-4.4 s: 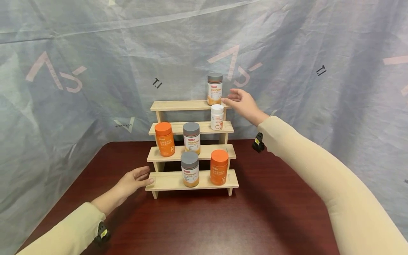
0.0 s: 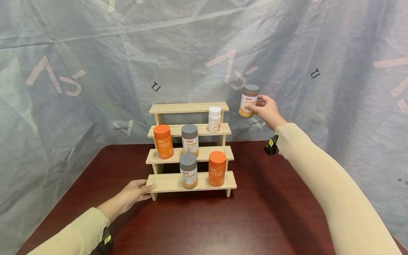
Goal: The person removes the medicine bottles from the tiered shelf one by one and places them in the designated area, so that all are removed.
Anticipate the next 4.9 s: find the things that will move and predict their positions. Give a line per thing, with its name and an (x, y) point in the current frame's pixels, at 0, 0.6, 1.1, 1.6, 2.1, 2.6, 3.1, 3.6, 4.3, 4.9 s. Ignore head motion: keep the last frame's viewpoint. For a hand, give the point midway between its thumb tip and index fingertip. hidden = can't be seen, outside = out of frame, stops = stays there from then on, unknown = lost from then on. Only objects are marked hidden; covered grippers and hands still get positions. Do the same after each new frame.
gray-lidded bottle with white and orange label: (249, 101) (257, 109) (261, 117) (264, 126) (273, 131) (277, 136) (279, 140) (280, 144) (279, 147) (279, 149)
right hand: (252, 101) (261, 108) (264, 116) (266, 126) (276, 130) (280, 135) (282, 139) (283, 143) (282, 146) (283, 148)

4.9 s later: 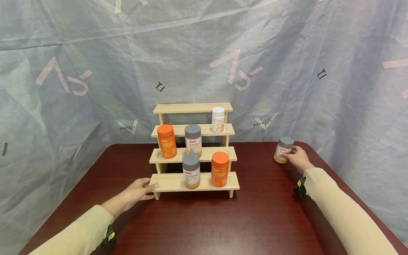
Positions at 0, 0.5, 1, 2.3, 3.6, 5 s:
right hand: (287, 149) (288, 148) (290, 143) (290, 129) (269, 126) (246, 123)

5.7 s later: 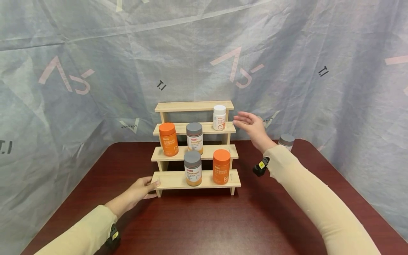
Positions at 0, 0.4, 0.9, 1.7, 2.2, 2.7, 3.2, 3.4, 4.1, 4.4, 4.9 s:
small white medicine bottle: (219, 118) (219, 118) (219, 118) (219, 118) (220, 120) (223, 120) (228, 118) (229, 118) (235, 118) (239, 117) (244, 118)
right hand: (238, 117) (231, 116) (225, 115) (223, 117) (223, 118) (226, 118) (231, 117) (233, 116) (238, 116) (243, 117) (246, 118)

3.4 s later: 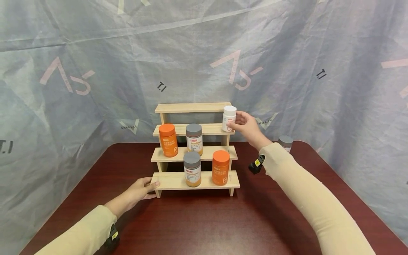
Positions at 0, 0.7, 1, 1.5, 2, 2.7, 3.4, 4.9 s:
small white medicine bottle: (229, 119) (234, 119) (239, 119) (243, 119) (246, 123) (251, 129) (257, 134) (263, 151)
right hand: (232, 118) (238, 118) (242, 118) (245, 119) (249, 121) (254, 128) (261, 134) (267, 151)

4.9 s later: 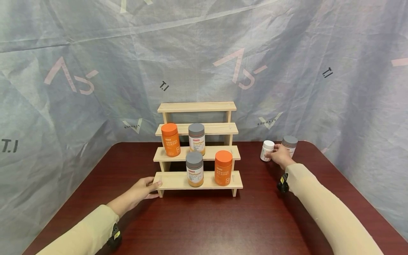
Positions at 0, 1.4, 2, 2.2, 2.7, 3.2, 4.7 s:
right hand: (271, 151) (273, 142) (272, 133) (271, 128) (266, 121) (253, 118) (200, 131)

